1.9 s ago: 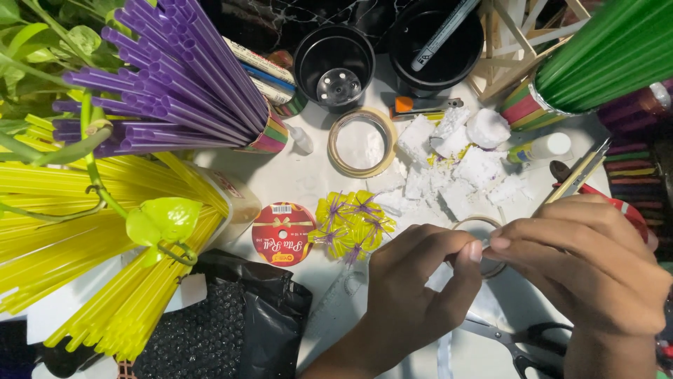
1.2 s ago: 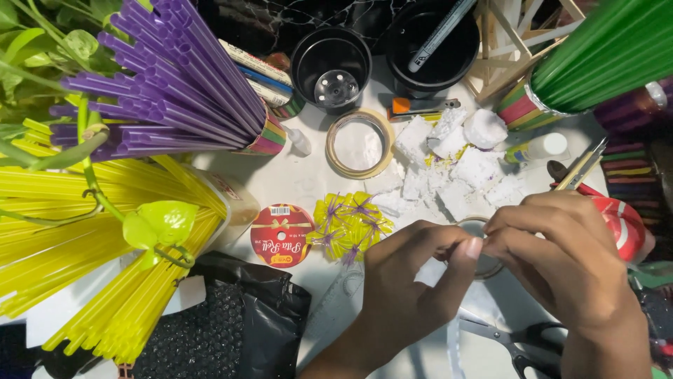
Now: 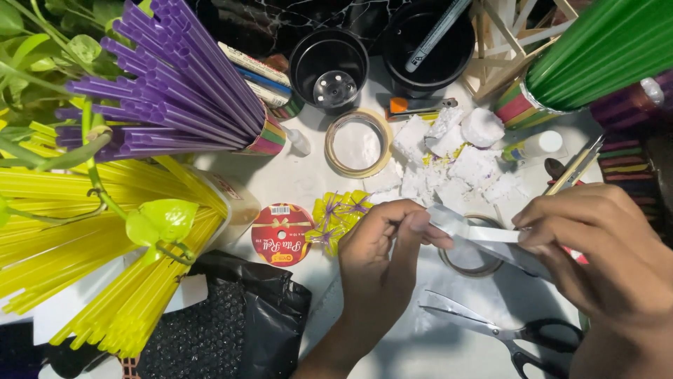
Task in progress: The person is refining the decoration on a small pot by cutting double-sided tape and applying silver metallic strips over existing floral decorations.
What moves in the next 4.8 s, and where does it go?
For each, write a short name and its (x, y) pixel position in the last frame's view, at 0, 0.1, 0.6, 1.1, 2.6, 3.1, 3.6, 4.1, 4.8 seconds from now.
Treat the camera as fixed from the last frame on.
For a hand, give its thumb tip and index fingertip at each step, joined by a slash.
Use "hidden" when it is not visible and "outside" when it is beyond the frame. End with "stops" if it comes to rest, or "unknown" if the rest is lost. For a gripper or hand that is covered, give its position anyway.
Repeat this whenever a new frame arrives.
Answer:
silver metallic strip: (496, 247) (493, 242) (467, 246) (435, 238) (267, 311) (428, 300) (460, 325) (484, 318) (488, 317)
white tape backing strip: (492, 235) (497, 232) (475, 241) (472, 241) hidden hidden hidden hidden hidden
left hand: (420, 214)/(428, 223) (413, 215)/(422, 221) (384, 214)/(399, 228) (336, 218)/(348, 217) (250, 256)/(242, 263) (384, 242)/(391, 242) (457, 254)/(446, 252) (472, 267)/(468, 266) (475, 279)/(485, 279)
right hand: (534, 246)/(526, 234) (545, 238)/(537, 231) (518, 249)/(513, 242) (523, 249)/(516, 239) unknown

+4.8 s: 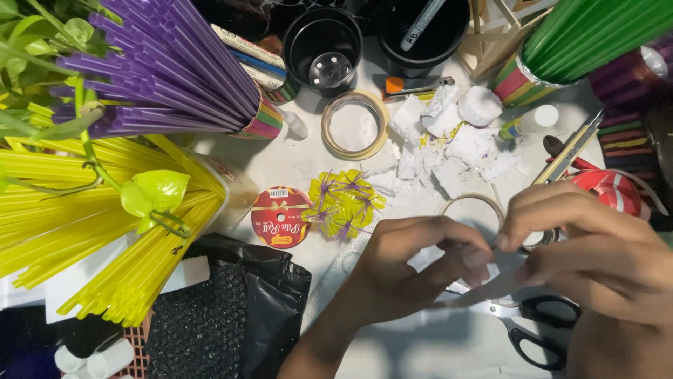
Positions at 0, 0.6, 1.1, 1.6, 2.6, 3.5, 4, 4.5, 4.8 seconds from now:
small pot with yellow and purple straw flowers: (343, 204) (343, 204) (343, 204) (345, 212) (383, 189) (387, 196) (373, 198) (362, 199) (365, 195)
silver metallic strip: (486, 292) hidden hidden (435, 359) (440, 317) (410, 306) (414, 316) (436, 292) (430, 277)
left hand: (473, 254)/(482, 254) (401, 261)/(405, 193) (346, 253)/(327, 248) (369, 210)/(333, 193) (438, 226)/(413, 155) (426, 259)/(421, 192) (416, 267)/(415, 198) (420, 268)/(412, 201) (424, 271)/(411, 200)
right hand: (543, 272)/(524, 276) (632, 237)/(631, 234) unknown

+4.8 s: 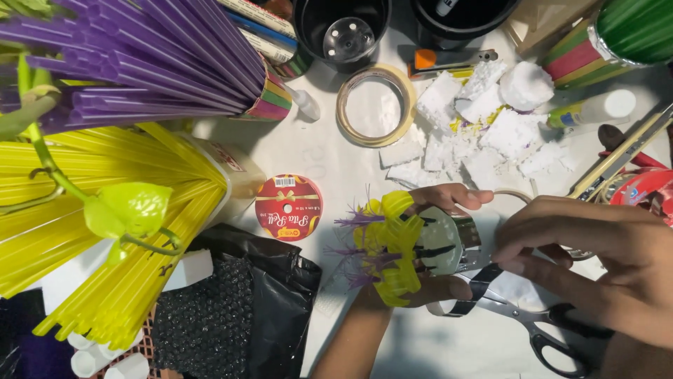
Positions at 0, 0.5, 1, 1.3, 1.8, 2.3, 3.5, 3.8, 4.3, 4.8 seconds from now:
silver metallic strip: (468, 298) (469, 292) (466, 292) (468, 293) (470, 290) (470, 288) (473, 285) (473, 284) (473, 288) (463, 284)
left hand: (466, 297)/(451, 208) (462, 291)/(449, 207) (463, 290)/(452, 205) (467, 290)/(456, 204) (469, 285)/(451, 207) (471, 284)/(450, 207) (472, 280)/(449, 204) (471, 279)/(451, 204) (473, 287)/(457, 212) (469, 287)/(473, 211)
right hand: (512, 261)/(498, 265) (507, 258)/(492, 259) (504, 258)/(492, 250) (507, 257)/(495, 250) (506, 254)/(494, 245) (503, 253)/(495, 244) (506, 249)/(495, 241) (501, 248)/(495, 238) (497, 253)/(500, 238) (483, 261)/(496, 199)

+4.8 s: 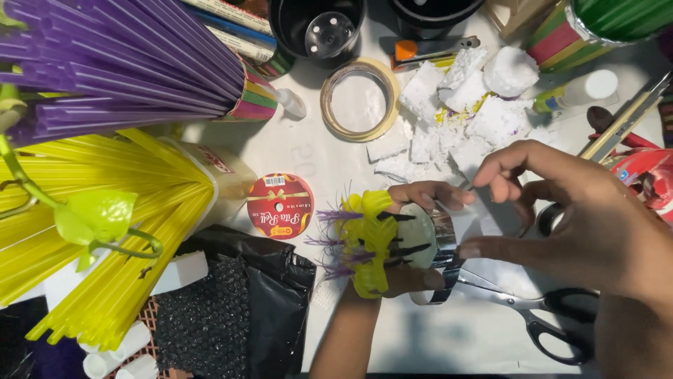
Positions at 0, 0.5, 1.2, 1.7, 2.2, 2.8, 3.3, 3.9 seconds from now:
small pot with yellow and purple straw flowers: (412, 238) (388, 217) (405, 204) (406, 210) stops
silver metallic strip: (447, 276) (426, 262) (448, 252) (471, 261) (452, 263) (441, 262) (439, 257) (434, 252)
left hand: (446, 278)/(453, 202) (411, 249)/(401, 182) (423, 241)/(406, 168) (427, 246)/(406, 175) (420, 249)/(398, 181) (415, 245)/(395, 179) (415, 245)/(402, 177) (418, 242)/(401, 175)
right hand: (467, 252)/(477, 189) (560, 240)/(546, 231) (462, 262)/(455, 256) (484, 291)/(469, 274) (458, 294)/(449, 274) (441, 281)/(438, 272) (436, 271)/(437, 263) (433, 262)/(448, 250)

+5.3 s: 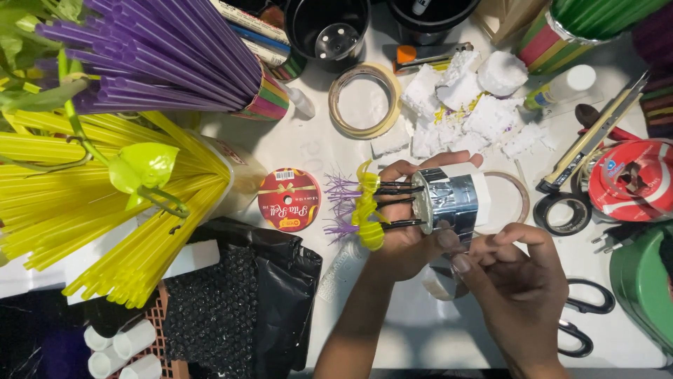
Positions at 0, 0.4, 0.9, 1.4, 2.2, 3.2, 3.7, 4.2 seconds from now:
small pot with yellow and purple straw flowers: (424, 201) (426, 199) (424, 196) (425, 196) (448, 203) (438, 238) (433, 240) (428, 236)
silver metallic strip: (454, 234) (459, 226) (462, 213) (465, 210) (478, 222) (477, 252) (472, 265) (480, 263)
left hand: (449, 233)/(422, 177) (453, 229)/(431, 166) (452, 224)/(436, 163) (455, 227)/(435, 165) (475, 244)/(474, 143) (454, 282)/(452, 204) (427, 248)/(452, 208) (441, 263)/(446, 204)
right hand: (460, 261)/(498, 245) (460, 255)/(497, 243) (455, 247)/(491, 234) (457, 235)/(492, 223) (476, 241)/(516, 204) (476, 271)/(491, 225) (482, 284)/(505, 232) (487, 286)/(519, 236)

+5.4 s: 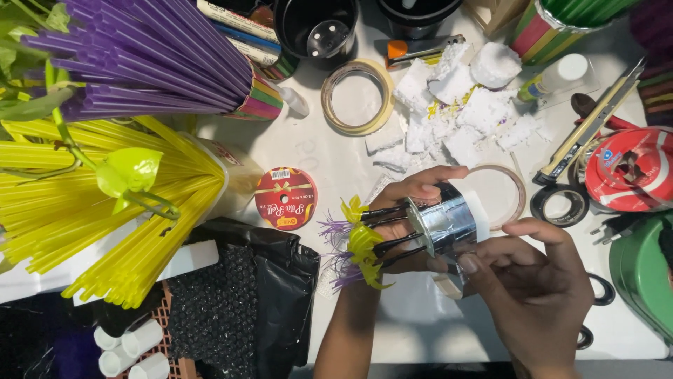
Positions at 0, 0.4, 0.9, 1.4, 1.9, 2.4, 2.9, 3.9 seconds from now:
small pot with yellow and purple straw flowers: (421, 227) (422, 224) (436, 236) (429, 228) (429, 224) (425, 247) (418, 254) (414, 243)
silver metallic strip: (459, 251) (457, 242) (480, 247) (475, 241) (473, 242) (472, 254) (462, 268) (466, 263)
left hand: (436, 271)/(437, 198) (440, 271)/(435, 193) (425, 261)/(453, 195) (461, 270)/(441, 200) (451, 239)/(448, 196) (427, 251)/(446, 203) (416, 256)/(441, 228) (435, 267)/(440, 216)
right hand: (466, 260)/(507, 230) (467, 256)/(512, 230) (486, 261)/(515, 236) (481, 257)/(510, 231) (478, 263)/(503, 231) (477, 277)/(492, 236) (465, 289)/(482, 247) (473, 293)/(490, 230)

